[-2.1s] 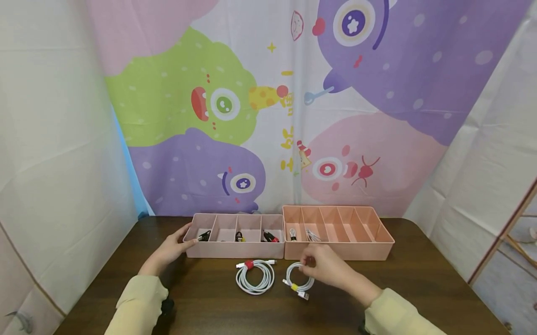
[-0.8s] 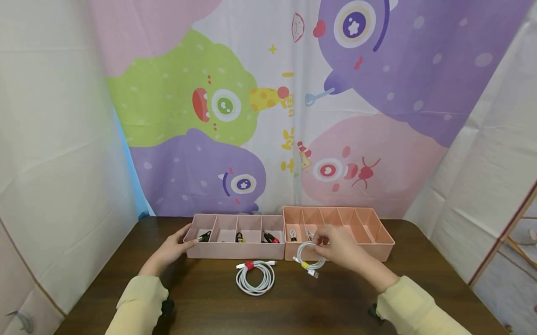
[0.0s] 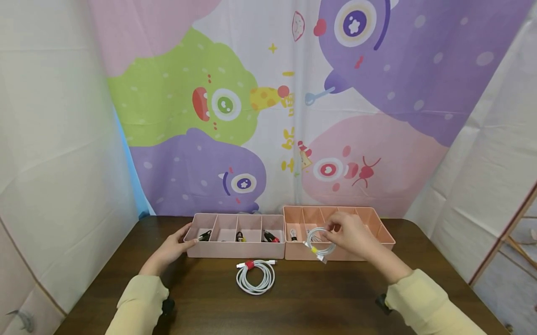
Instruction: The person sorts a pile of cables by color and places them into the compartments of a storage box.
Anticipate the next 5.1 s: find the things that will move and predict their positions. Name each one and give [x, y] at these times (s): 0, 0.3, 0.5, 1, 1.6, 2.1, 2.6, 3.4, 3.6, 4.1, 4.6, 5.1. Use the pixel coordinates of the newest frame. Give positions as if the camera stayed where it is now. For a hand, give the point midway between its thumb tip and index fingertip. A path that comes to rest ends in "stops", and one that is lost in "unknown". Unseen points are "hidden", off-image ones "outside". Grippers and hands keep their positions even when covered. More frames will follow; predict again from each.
coiled white cable with yellow tie: [320, 243] [323, 239] [326, 235] [332, 230] [337, 225] [340, 221] [339, 219] [339, 227] [339, 228] [337, 230] stops
right hand: [319, 231] [323, 227] [325, 225] [333, 219] [338, 215] [340, 212] [340, 212] [339, 219] [338, 219] [336, 221] [332, 225] [333, 224]

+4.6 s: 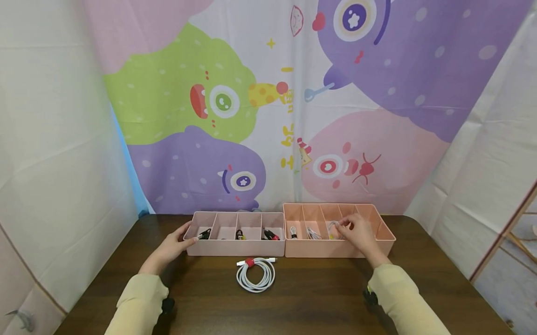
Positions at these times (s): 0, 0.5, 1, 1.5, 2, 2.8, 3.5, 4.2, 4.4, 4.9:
right hand: [332, 223] [333, 222] [332, 219] [326, 217] [321, 214] [311, 218] [295, 229] [280, 244] [275, 250] [272, 258]

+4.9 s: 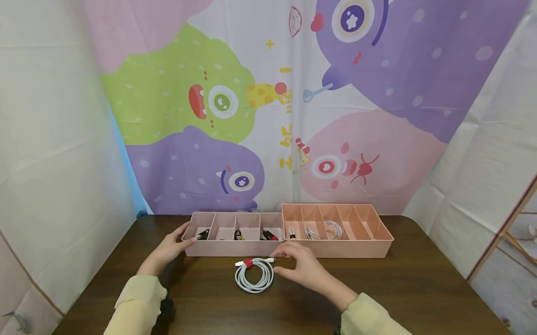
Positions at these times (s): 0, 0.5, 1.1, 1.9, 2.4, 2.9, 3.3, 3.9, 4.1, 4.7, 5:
coiled white cable with red tie: [254, 275] [254, 275] [254, 275] [254, 275] [254, 276] [257, 280] [259, 282] [261, 283] [263, 283] [268, 281] [270, 280]
right hand: [270, 258] [268, 265] [267, 273] [265, 282] [268, 283] [271, 284] [271, 284] [273, 280] [273, 278] [274, 273] [277, 269]

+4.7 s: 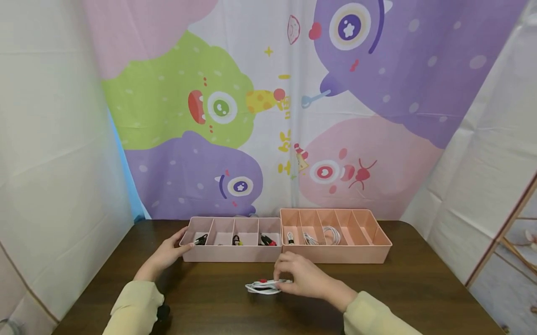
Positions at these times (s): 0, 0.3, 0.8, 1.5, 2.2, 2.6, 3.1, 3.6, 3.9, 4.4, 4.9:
coiled white cable with red tie: [266, 287] [268, 285] [278, 283] [287, 278] [295, 263] [302, 255] [310, 244] [320, 235] [326, 232] [335, 227] [342, 223]
right hand: [273, 278] [275, 274] [281, 267] [288, 262] [296, 246] [302, 238] [312, 228] [322, 220] [329, 216] [338, 213] [343, 208]

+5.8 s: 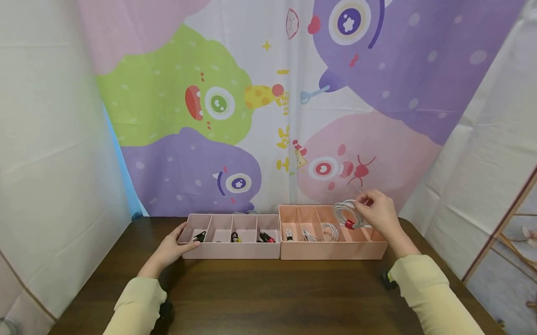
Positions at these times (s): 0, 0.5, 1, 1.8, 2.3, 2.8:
coiled white cable with red tie: [350, 215] [353, 218] [352, 223] [350, 228] stops
right hand: [349, 201] [352, 205] [350, 210] [349, 218] [351, 220] [354, 220]

